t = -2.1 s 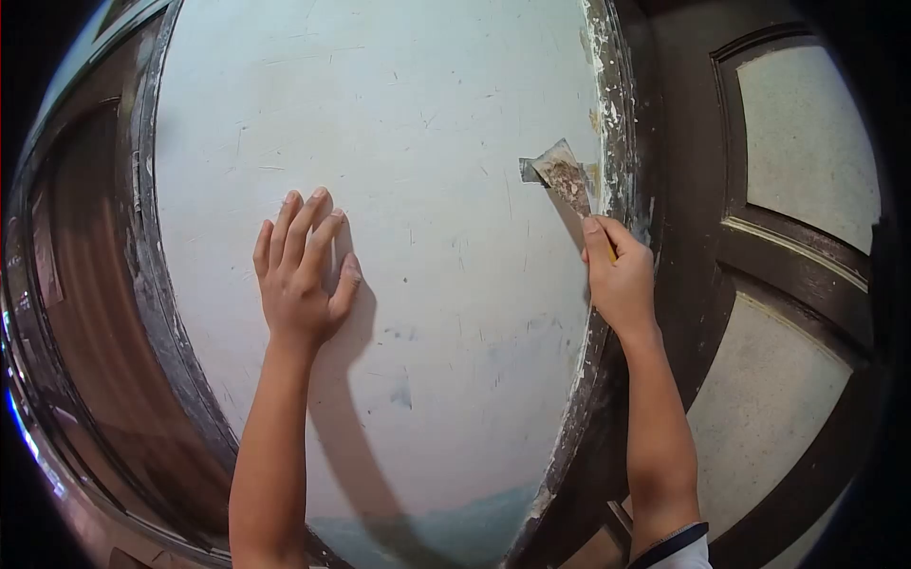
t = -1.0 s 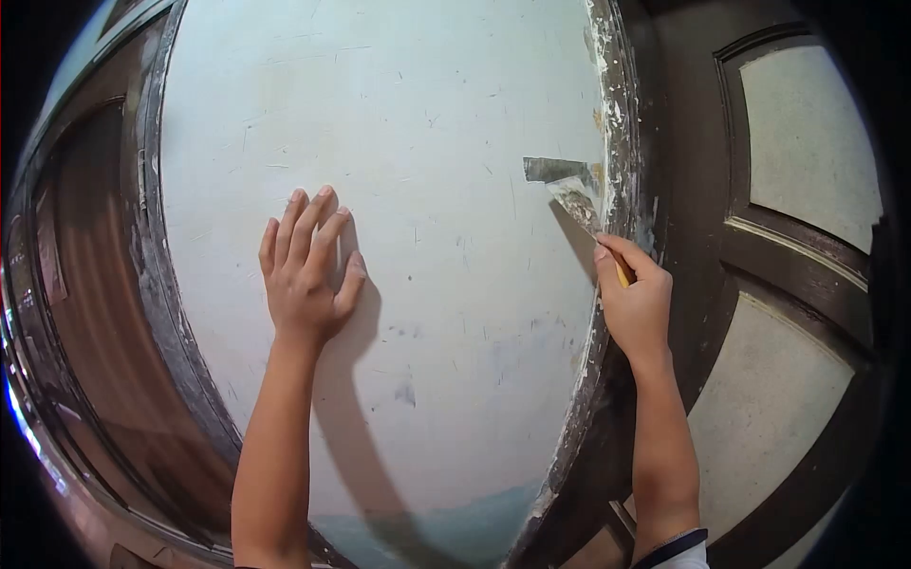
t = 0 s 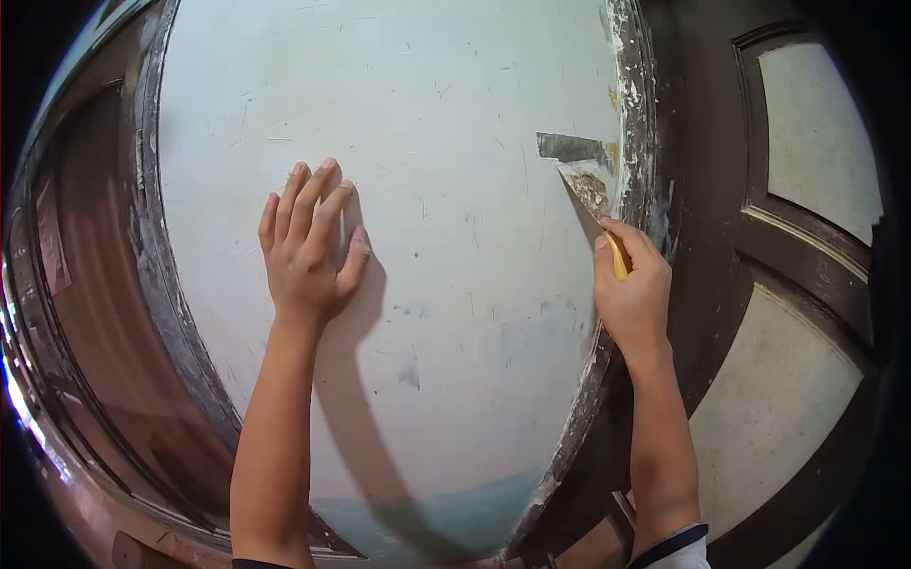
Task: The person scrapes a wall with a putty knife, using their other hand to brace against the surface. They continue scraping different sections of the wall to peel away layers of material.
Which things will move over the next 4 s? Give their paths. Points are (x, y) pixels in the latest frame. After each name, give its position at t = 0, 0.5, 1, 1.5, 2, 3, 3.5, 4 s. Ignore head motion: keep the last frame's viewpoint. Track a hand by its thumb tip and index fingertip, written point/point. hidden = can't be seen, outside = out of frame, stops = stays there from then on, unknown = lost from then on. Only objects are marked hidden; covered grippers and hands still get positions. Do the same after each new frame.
putty knife with yellow handle: (599, 213) (595, 214) (589, 215) (582, 214) (579, 204) (568, 191) (567, 190) (564, 208)
right hand: (606, 241)/(606, 219) (603, 245)/(601, 220) (596, 246)/(593, 222) (589, 244)/(585, 221) (583, 233)/(581, 209) (558, 218)/(570, 207) (550, 215)/(568, 212) (545, 231)/(566, 226)

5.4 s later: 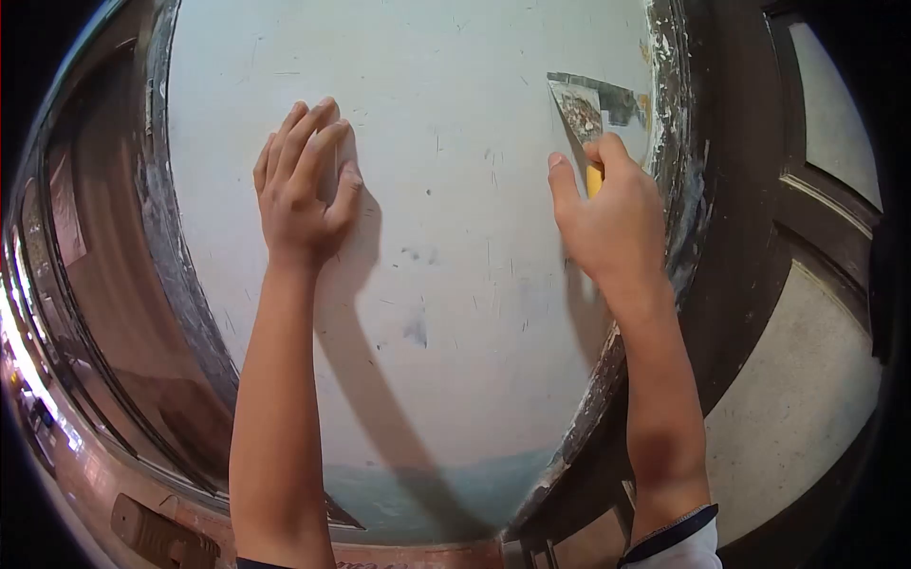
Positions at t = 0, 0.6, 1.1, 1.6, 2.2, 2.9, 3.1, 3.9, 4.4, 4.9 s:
putty knife with yellow handle: (585, 135) (588, 142) (580, 133) (580, 123) (591, 144) (586, 147) (583, 140) (545, 142) (533, 110) (525, 72)
right hand: (559, 160)/(587, 158) (561, 166)/(588, 163) (554, 163)/(583, 159) (550, 154)/(580, 149) (566, 170)/(596, 177) (562, 170)/(591, 170) (560, 164)/(587, 167) (547, 176)/(546, 158) (535, 141)/(537, 123) (529, 101)/(528, 89)

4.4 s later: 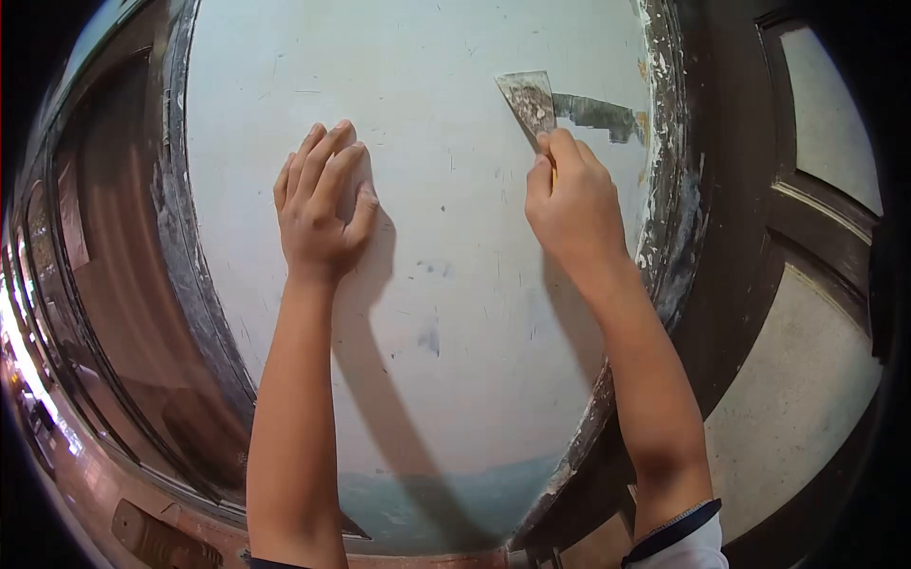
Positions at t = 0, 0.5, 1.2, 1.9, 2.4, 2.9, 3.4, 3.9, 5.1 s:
putty knife with yellow handle: (539, 131) (532, 94) (552, 121) (569, 89) (578, 96) (497, 116) (357, 149) (296, 146) (294, 128)
left hand: (359, 188)/(362, 149) (356, 191)/(358, 150) (357, 194)/(359, 151) (350, 197)/(361, 149) (403, 186)/(398, 152) (485, 182)/(470, 130) (362, 221)/(357, 154) (300, 210)/(293, 151) (289, 176)/(292, 136)
right hand: (541, 161)/(543, 143) (536, 122)/(535, 111) (554, 148)/(551, 137) (571, 108)/(567, 103) (563, 117)/(578, 104) (488, 135)/(483, 147) (496, 120)/(498, 85) (499, 114)/(507, 61) (503, 126)/(513, 77)

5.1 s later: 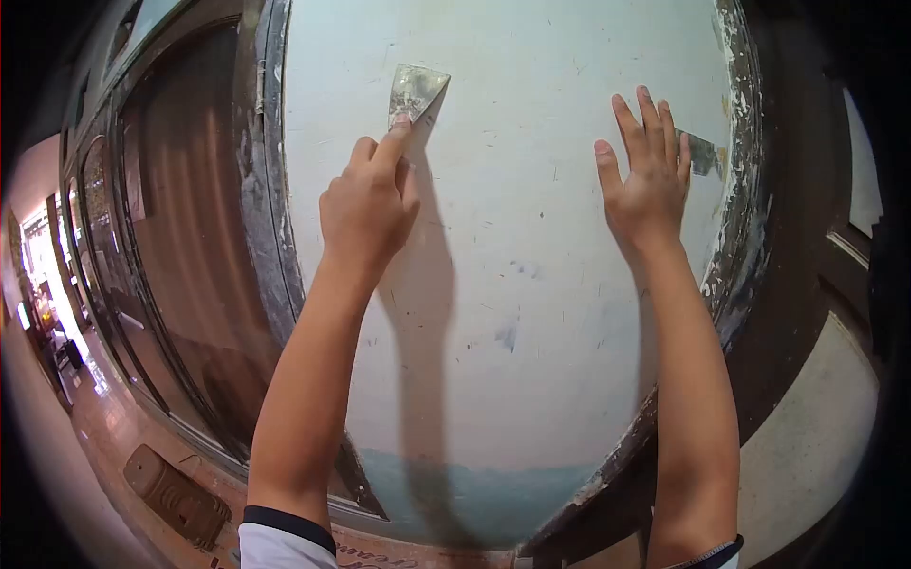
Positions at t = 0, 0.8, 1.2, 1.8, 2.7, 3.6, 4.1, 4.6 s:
putty knife with yellow handle: (406, 117) (413, 104) (416, 129) (440, 89) (454, 80) (462, 149) (479, 147) (477, 165)
left hand: (397, 162)/(402, 124) (402, 153)/(409, 113) (409, 176)/(415, 135) (427, 132)/(432, 99) (440, 124)/(448, 90) (449, 206)/(461, 158) (468, 203)/(478, 154) (470, 223)/(478, 166)

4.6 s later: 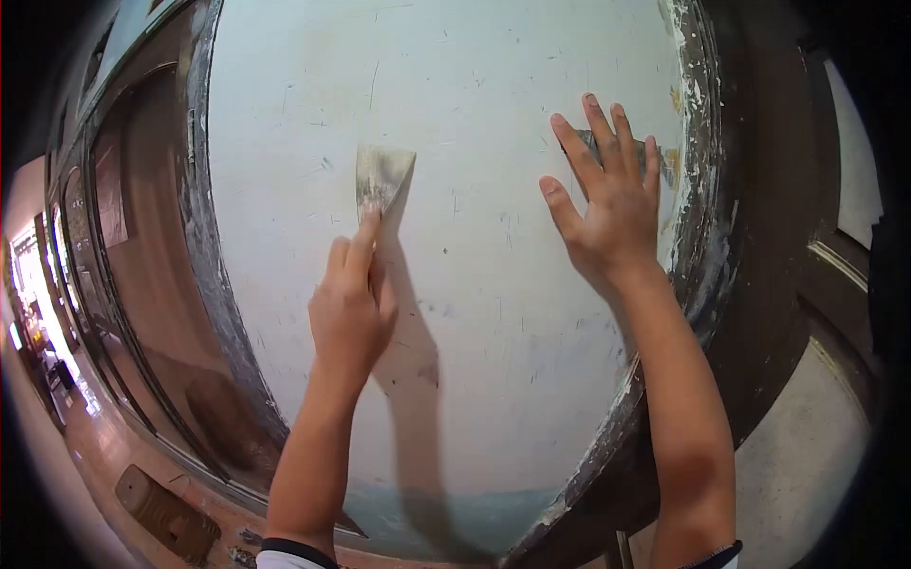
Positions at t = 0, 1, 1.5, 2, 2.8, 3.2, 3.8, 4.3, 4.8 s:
putty knife with yellow handle: (374, 203) (390, 184) (382, 181) (402, 182) (409, 191) (393, 222) (369, 167) (375, 155) (376, 184)
left hand: (373, 263)/(373, 205) (383, 245)/(389, 188) (373, 239)/(383, 189) (398, 240)/(403, 190) (402, 249)/(408, 196) (388, 285)/(390, 219) (363, 233)/(368, 166) (376, 211)/(375, 154) (371, 239)/(375, 186)

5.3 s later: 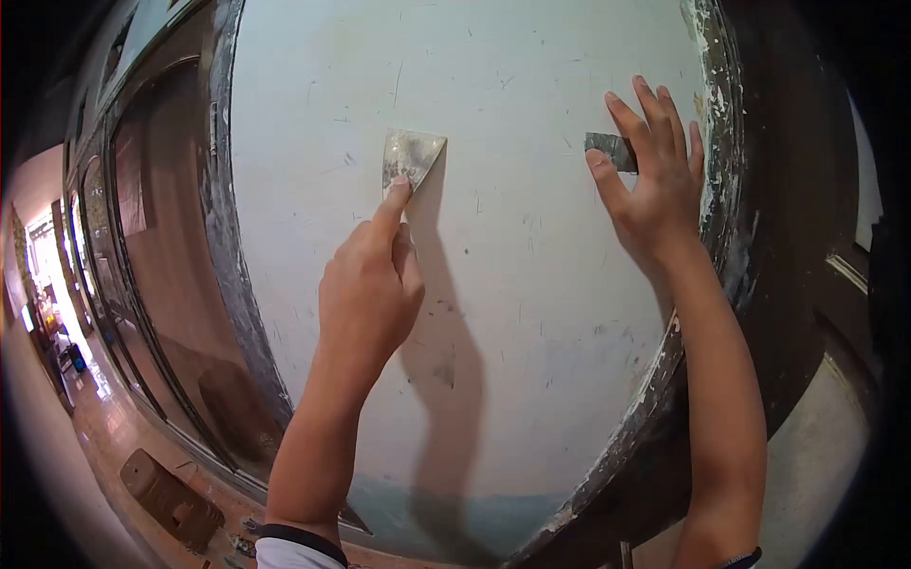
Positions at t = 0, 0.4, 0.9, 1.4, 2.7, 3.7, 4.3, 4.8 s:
left hand: (395, 232)/(401, 183) (395, 235)/(398, 191) (398, 233)/(398, 191) (397, 241)/(399, 199) (410, 243)/(407, 191) (400, 231)/(403, 192) (404, 246)/(405, 192) (395, 254)/(392, 195)

